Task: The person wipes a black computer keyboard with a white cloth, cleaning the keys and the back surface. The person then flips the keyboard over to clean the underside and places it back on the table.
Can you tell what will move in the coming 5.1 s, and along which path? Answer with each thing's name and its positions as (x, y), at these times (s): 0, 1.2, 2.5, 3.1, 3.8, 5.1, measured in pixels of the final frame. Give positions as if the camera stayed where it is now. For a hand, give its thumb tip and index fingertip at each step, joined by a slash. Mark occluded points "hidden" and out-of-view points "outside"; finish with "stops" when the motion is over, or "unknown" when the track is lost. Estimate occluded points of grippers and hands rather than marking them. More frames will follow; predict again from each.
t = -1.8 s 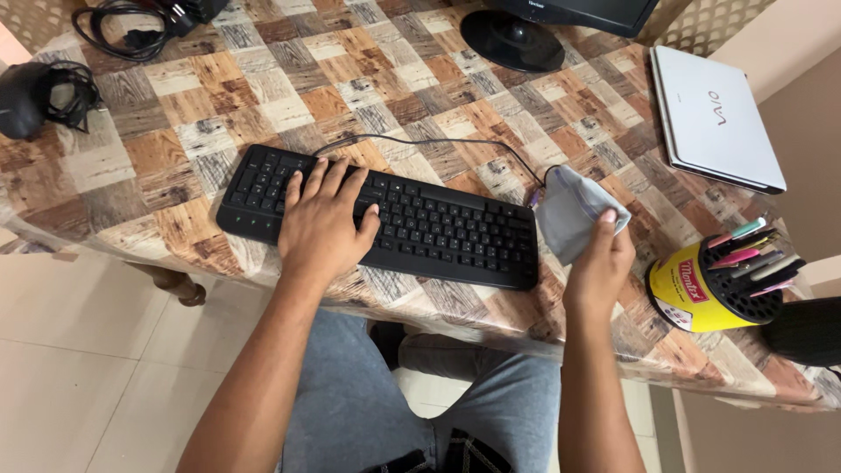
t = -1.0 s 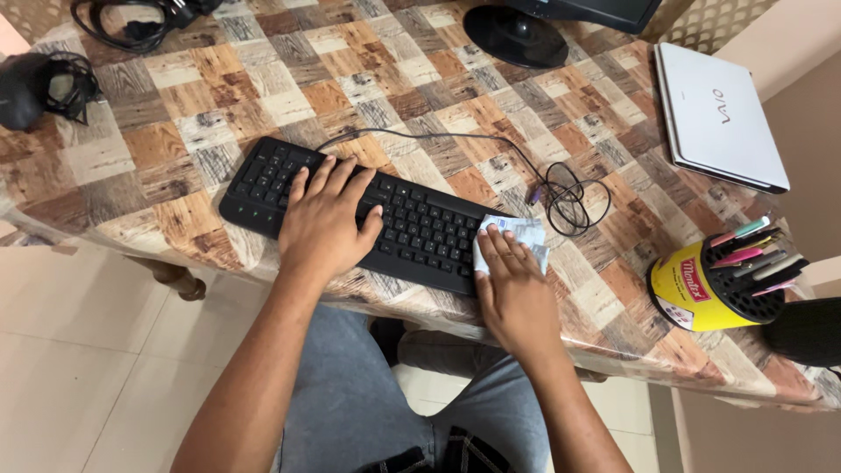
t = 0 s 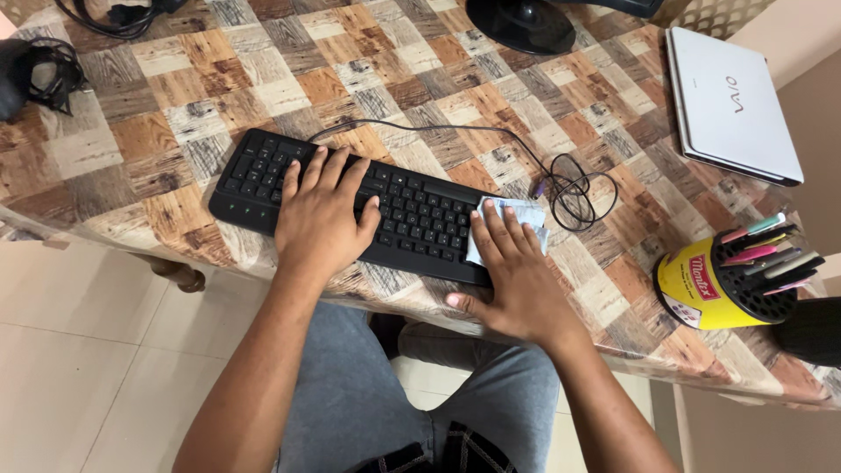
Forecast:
pale blue-white cloth: (507, 231) (509, 227) (510, 216) (446, 215) (425, 217) (368, 167)
left hand: (373, 199)/(360, 158) (371, 199)/(359, 158) (378, 201)/(365, 161) (433, 224)/(428, 193) (475, 244)/(459, 183) (372, 183)/(375, 134)
right hand: (445, 299)/(479, 212) (474, 245)/(487, 201) (499, 219)/(501, 203) (480, 177)/(414, 155) (463, 136)/(439, 149) (476, 140)/(449, 159)

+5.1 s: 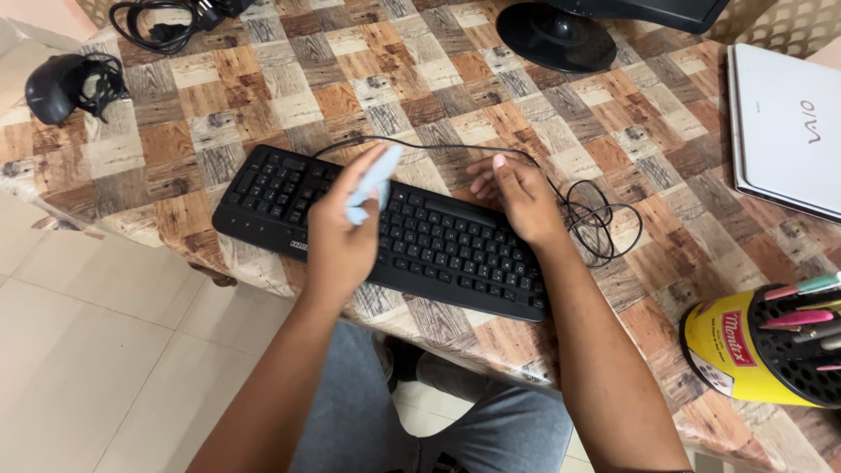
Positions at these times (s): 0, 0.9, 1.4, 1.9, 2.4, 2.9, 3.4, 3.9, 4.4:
pale blue-white cloth: (372, 184) (439, 291) (346, 206) (456, 270) (408, 275) (274, 182) (351, 194) (415, 269) (260, 179)
left hand: (376, 200)/(381, 152) (430, 317)/(485, 308) (362, 230)/(390, 189) (463, 293)/(495, 262) (402, 294)/(446, 282) (291, 201)/(313, 160) (370, 220)/(385, 177) (413, 308)/(457, 279) (273, 194)/(289, 151)
right hand: (499, 159)/(472, 176) (507, 157)/(467, 184) (507, 154)/(470, 178) (507, 151)/(469, 178) (494, 162)/(469, 182) (481, 168)/(466, 184) stops

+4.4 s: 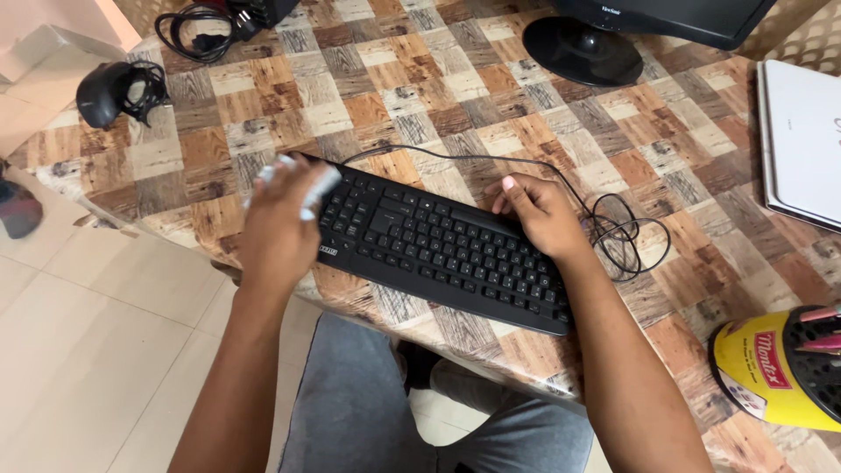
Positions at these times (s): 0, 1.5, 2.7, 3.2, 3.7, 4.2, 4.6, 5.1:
pale blue-white cloth: (296, 187) (391, 212) (381, 206) (355, 188) (367, 209) (421, 240) (304, 198) (338, 263)
left hand: (306, 202)/(324, 161) (421, 237)/(431, 203) (402, 235)/(417, 194) (358, 204)/(363, 153) (399, 228)/(404, 196) (425, 242)/(437, 205) (297, 221)/(317, 181) (333, 285)/(357, 262)
right hand: (505, 182)/(490, 196) (498, 195)/(490, 201) stops

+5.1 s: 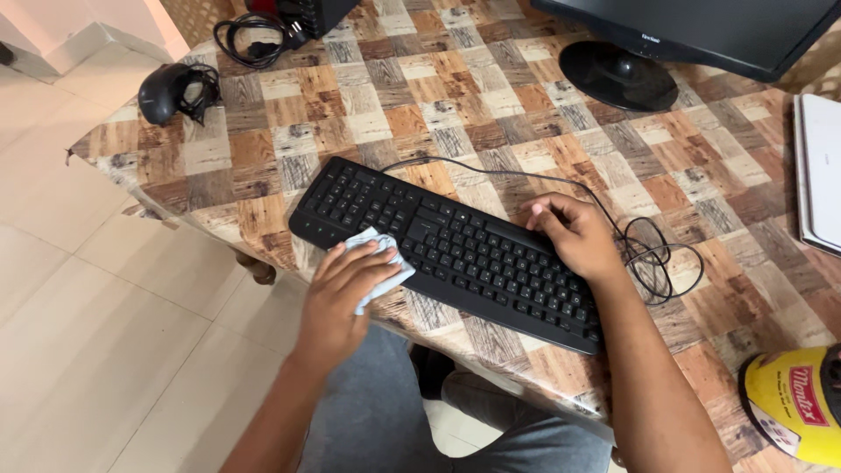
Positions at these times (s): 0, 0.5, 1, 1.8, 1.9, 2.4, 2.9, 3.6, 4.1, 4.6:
pale blue-white cloth: (374, 265) (300, 234) (425, 275) (379, 277) (404, 290) (489, 272) (391, 200) (385, 196) (382, 206) (315, 199)
left hand: (367, 286)/(393, 266) (299, 244)/(311, 219) (438, 297)/(454, 266) (377, 290)/(396, 270) (407, 301)/(423, 282) (475, 288)/(488, 235) (388, 207)/(401, 184) (380, 201)/(384, 180) (399, 227)/(418, 203) (308, 195)/(309, 174)

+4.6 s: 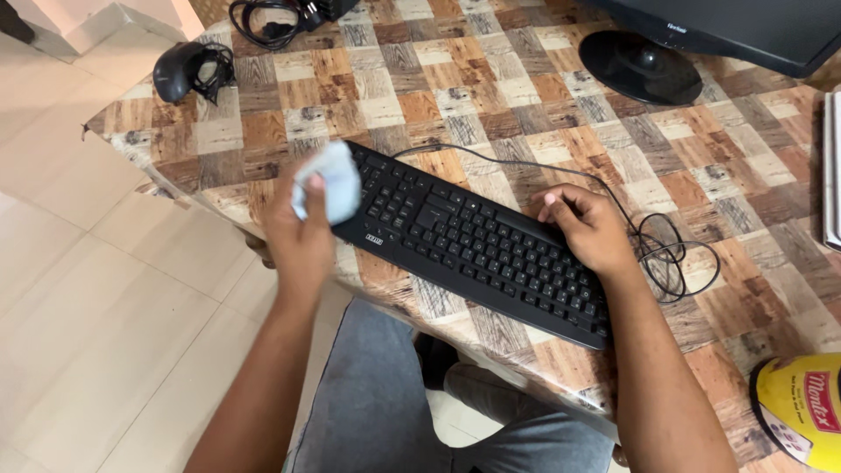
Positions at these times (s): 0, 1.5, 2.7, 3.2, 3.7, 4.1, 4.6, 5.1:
pale blue-white cloth: (327, 183) (369, 157) (529, 262) (492, 240) (378, 196) (413, 206) (454, 238) (489, 271)
left hand: (320, 178)/(322, 157) (370, 166)/(381, 141) (581, 332)/(569, 257) (523, 262)/(524, 236) (368, 195)/(361, 160) (452, 239)/(435, 195) (514, 292)/(492, 221) (485, 294)/(518, 267)
right hand: (547, 199)/(536, 204) (548, 200)/(537, 205) (599, 177)/(548, 199) (582, 182)/(542, 200) (569, 186)/(539, 203) (571, 188)/(540, 203) (568, 188)/(539, 204) (561, 192)/(539, 203)

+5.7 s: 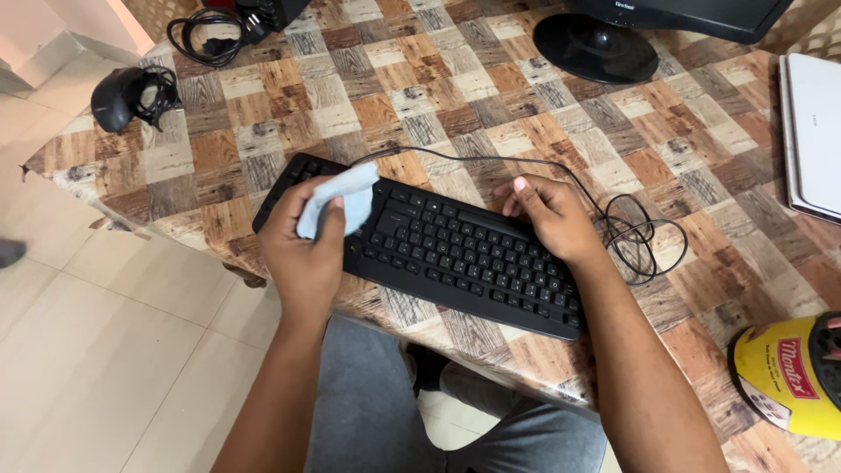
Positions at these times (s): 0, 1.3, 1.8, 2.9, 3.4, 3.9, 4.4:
pale blue-white cloth: (339, 200) (388, 207) (439, 233) (468, 266) stops
left hand: (342, 202)/(330, 182) (392, 219)/(404, 179) (458, 264)/(473, 226) (486, 303)/(500, 262) stops
right hand: (516, 182)/(499, 196) (522, 179)/(503, 195) (523, 179)/(504, 193) (492, 220)/(495, 207) stops

